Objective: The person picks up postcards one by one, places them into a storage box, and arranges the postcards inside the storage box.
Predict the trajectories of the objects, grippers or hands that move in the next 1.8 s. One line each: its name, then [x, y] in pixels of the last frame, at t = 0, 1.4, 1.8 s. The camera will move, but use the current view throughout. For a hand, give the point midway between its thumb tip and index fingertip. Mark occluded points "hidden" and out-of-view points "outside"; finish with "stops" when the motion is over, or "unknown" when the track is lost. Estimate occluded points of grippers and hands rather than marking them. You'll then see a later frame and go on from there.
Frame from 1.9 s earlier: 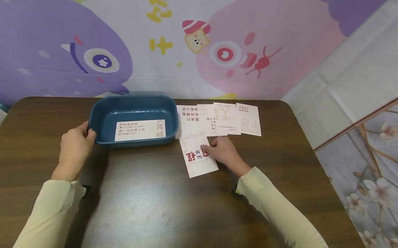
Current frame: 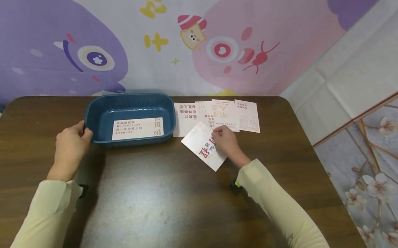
postcard with large red calligraphy: [205, 146] [202, 102] [192, 100]
right hand: [212, 132] [194, 89] [184, 85]

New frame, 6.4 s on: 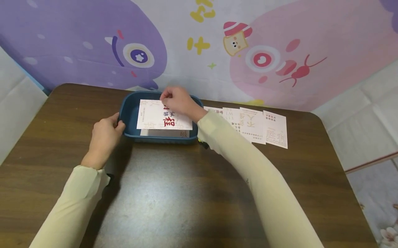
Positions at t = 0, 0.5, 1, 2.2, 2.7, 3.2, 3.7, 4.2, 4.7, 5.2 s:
postcard with large red calligraphy: [165, 114] [165, 117] [162, 121] [162, 127] [162, 129] stops
right hand: [162, 101] [162, 104] [159, 107] [159, 117] [160, 119] [160, 119] [164, 110] [179, 103] [199, 99] [223, 102]

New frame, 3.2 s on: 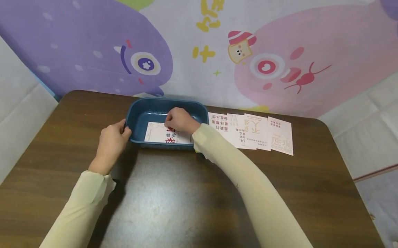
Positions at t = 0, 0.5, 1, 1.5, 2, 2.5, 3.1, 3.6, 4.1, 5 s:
right hand: [165, 124] [169, 116] [184, 108] [204, 104] [227, 108] [252, 111] [268, 120] [281, 124] [284, 133] [281, 135]

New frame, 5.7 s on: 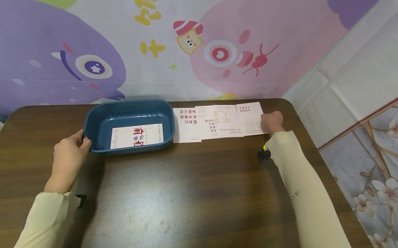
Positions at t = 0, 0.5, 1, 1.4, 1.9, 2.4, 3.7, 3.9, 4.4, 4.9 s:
postcard with two red text lines and outlined characters: [251, 118] [257, 116] [256, 117] [248, 117] [236, 117] [227, 116] [208, 114] [205, 113] [198, 112] [193, 111]
right hand: [260, 118] [262, 111] [254, 105] [241, 105] [229, 104] [221, 102] [204, 100] [202, 99] [196, 97] [191, 96]

